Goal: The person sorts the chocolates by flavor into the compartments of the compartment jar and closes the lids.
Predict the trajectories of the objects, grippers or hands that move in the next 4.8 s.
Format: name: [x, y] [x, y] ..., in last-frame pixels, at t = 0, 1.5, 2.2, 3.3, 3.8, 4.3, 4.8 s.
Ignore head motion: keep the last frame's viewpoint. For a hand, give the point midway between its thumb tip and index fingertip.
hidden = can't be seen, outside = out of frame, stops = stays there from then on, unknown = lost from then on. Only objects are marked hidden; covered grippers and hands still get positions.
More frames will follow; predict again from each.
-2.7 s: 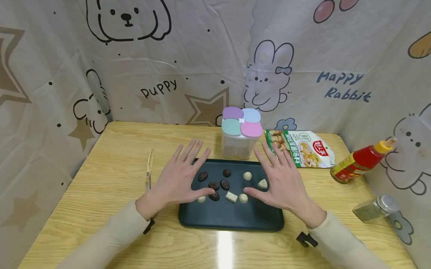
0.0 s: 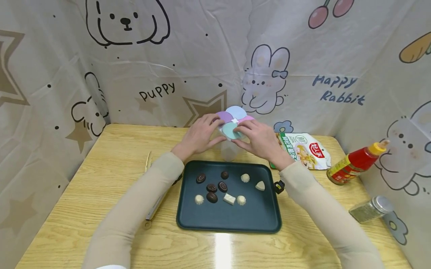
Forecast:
metal tongs with cream tips: [155, 205] [155, 205] [155, 205] [155, 205] [160, 191] [157, 179] [162, 173]
left hand: [224, 131] [225, 130] [205, 141] [158, 189] [159, 188] [155, 178] [158, 170]
right hand: [233, 137] [243, 124] stops

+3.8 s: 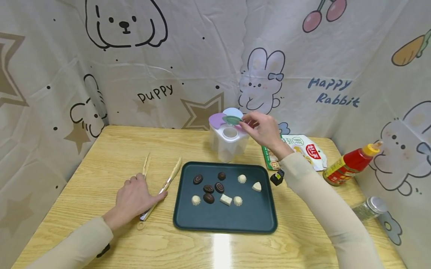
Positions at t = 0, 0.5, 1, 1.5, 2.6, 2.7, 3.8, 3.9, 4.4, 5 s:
metal tongs with cream tips: [154, 188] [151, 177] [154, 169] [155, 178] [166, 188] [166, 188] [187, 141] [193, 140] [199, 139] [182, 149]
oval dark chocolate: [197, 179] [197, 179] [197, 179] [197, 179] [199, 178] [199, 178] [223, 130] [227, 131] [229, 131] [228, 158]
left hand: [156, 189] [152, 178] [155, 171] [160, 180] [167, 189] [167, 189] [187, 144] [191, 143] [196, 141] [179, 151]

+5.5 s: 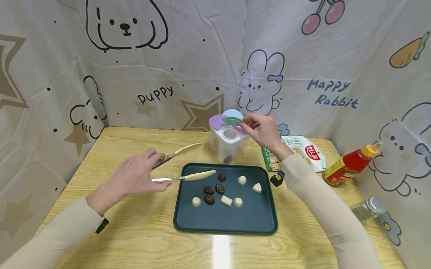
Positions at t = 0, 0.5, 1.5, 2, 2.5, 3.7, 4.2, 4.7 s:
metal tongs with cream tips: [171, 167] [170, 185] [177, 186] [178, 175] [184, 151] [201, 136] [186, 155] [177, 183]
oval dark chocolate: [209, 191] [209, 191] [208, 184] [207, 171] [215, 145] [226, 155] stops
left hand: [168, 170] [168, 185] [176, 186] [174, 176] [178, 153] [193, 138] [178, 157] [173, 184]

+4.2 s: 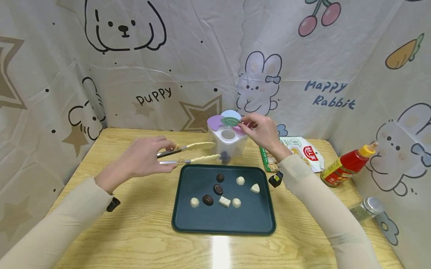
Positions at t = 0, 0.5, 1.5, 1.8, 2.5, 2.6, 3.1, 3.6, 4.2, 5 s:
metal tongs with cream tips: [184, 155] [175, 184] [176, 198] [176, 198] [183, 161] [185, 156] [196, 136] [199, 136] [187, 155] [189, 174]
oval dark chocolate: [207, 200] [207, 200] [207, 200] [208, 200] [214, 158] [216, 152] [226, 132] [225, 156] hidden hidden
left hand: [176, 158] [171, 184] [174, 197] [175, 197] [177, 163] [178, 158] [190, 139] [192, 138] [180, 157] [188, 175]

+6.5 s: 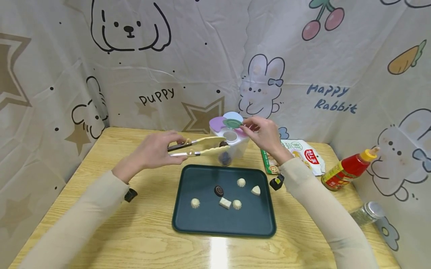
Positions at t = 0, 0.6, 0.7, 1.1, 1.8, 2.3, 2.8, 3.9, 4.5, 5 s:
metal tongs with cream tips: [192, 148] [200, 136] [201, 136] [202, 136] [190, 169] [189, 185] [189, 188] [190, 169] [195, 140] [200, 138]
round dark chocolate: [224, 144] [229, 130] [230, 130] [229, 133] [225, 152] hidden hidden hidden hidden hidden
oval dark chocolate with swirl: [219, 191] [219, 191] [219, 191] [219, 191] [219, 191] [219, 191] [219, 191] [219, 165] [225, 132] [229, 132]
left hand: [187, 151] [194, 139] [195, 138] [196, 139] [184, 170] [185, 186] [186, 188] [184, 170] [189, 143] [195, 141]

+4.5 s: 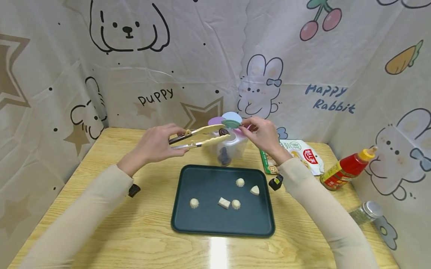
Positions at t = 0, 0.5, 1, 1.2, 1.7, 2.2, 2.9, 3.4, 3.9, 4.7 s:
metal tongs with cream tips: [193, 140] [199, 138] [190, 140] [179, 146] [155, 156] [155, 163] [154, 168] stops
oval dark chocolate with swirl: [224, 132] [228, 132] [224, 151] hidden hidden hidden hidden hidden hidden hidden
left hand: [188, 143] [194, 141] [183, 144] [173, 149] [153, 159] [152, 166] [150, 172] [152, 162] [186, 142] [222, 123]

